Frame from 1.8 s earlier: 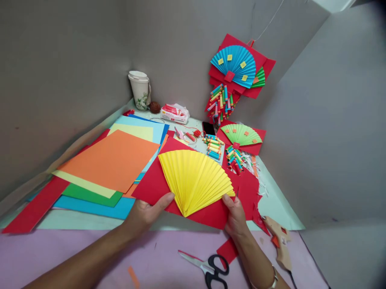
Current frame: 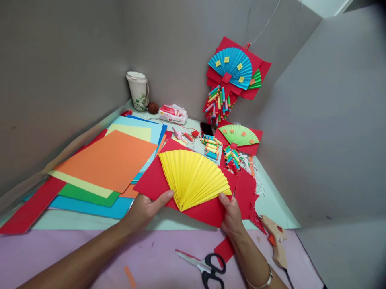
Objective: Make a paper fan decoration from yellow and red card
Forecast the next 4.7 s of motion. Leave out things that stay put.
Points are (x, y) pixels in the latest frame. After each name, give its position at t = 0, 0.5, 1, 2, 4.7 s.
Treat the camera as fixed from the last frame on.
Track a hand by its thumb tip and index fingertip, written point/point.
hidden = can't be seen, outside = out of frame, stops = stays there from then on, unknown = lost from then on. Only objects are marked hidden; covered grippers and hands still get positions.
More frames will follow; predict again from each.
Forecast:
yellow pleated fan on red card backing: (191, 180) (190, 178) (190, 178) (184, 170) (176, 187)
left hand: (173, 190)/(175, 185) (175, 191)/(176, 188) (175, 190)/(175, 189) (174, 184)/(170, 199) (169, 187)/(169, 183)
right hand: (219, 193)/(215, 187) (218, 193)/(214, 188) (218, 192)/(214, 188) (220, 191)/(214, 185) (207, 193)/(201, 185)

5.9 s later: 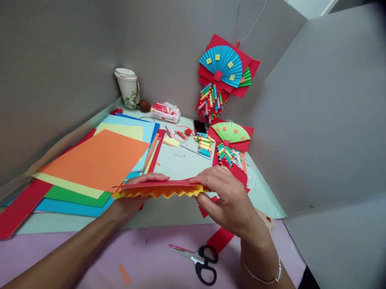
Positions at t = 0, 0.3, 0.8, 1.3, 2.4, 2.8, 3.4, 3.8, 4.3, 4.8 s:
yellow pleated fan on red card backing: (163, 189) (163, 189) (170, 174) (179, 167) (177, 167) (181, 167) stops
left hand: (151, 185)/(164, 181) (157, 186)/(163, 180) (165, 191)/(167, 184) (164, 188)/(162, 186) (165, 183)/(157, 187) (157, 175)/(155, 177) (169, 186)/(166, 190) (171, 192)/(169, 194) (168, 187)/(166, 195) (170, 191)/(166, 200)
right hand: (199, 192)/(190, 187) (199, 191)/(190, 186) (196, 186)/(196, 181) (208, 169)/(210, 159) (218, 184)/(208, 181) (203, 191)/(207, 190) (203, 186)/(206, 188) (205, 186)/(206, 188) stops

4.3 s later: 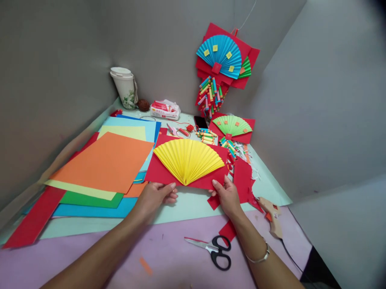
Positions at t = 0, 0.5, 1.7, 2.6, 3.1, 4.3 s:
yellow pleated fan on red card backing: (188, 162) (187, 162) (179, 167) (172, 172) stops
red envelope-shaped card piece: (242, 179) (242, 179) (244, 171) (208, 187) (177, 188) (212, 182)
left hand: (177, 183)/(176, 191) (179, 187)/(176, 195) (174, 183)/(171, 185) (182, 184)/(189, 184) (162, 171)/(169, 163) (168, 174)/(173, 178)
right hand: (213, 180)/(214, 181) (213, 178)/(215, 180) (234, 178)/(238, 169) (224, 184)/(220, 177) (195, 211)/(191, 207) (208, 172)/(205, 170)

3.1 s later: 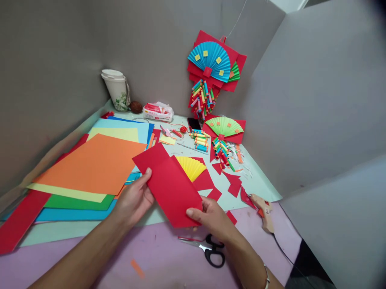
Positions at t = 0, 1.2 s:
red envelope-shaped card piece: (169, 186) (203, 178)
left hand: (154, 171)/(162, 163) (160, 174)/(166, 178)
right hand: (188, 209)/(184, 206) (200, 170)/(197, 168)

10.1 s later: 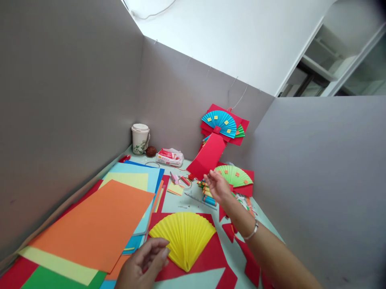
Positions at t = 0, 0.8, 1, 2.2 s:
red envelope-shaped card piece: (207, 157) (171, 259) (177, 270) outside
left hand: (165, 245)/(166, 243) (169, 247)/(176, 240) (178, 258)/(184, 250) outside
right hand: (210, 170)/(213, 173) outside (196, 284)/(193, 280) outside/(197, 242)

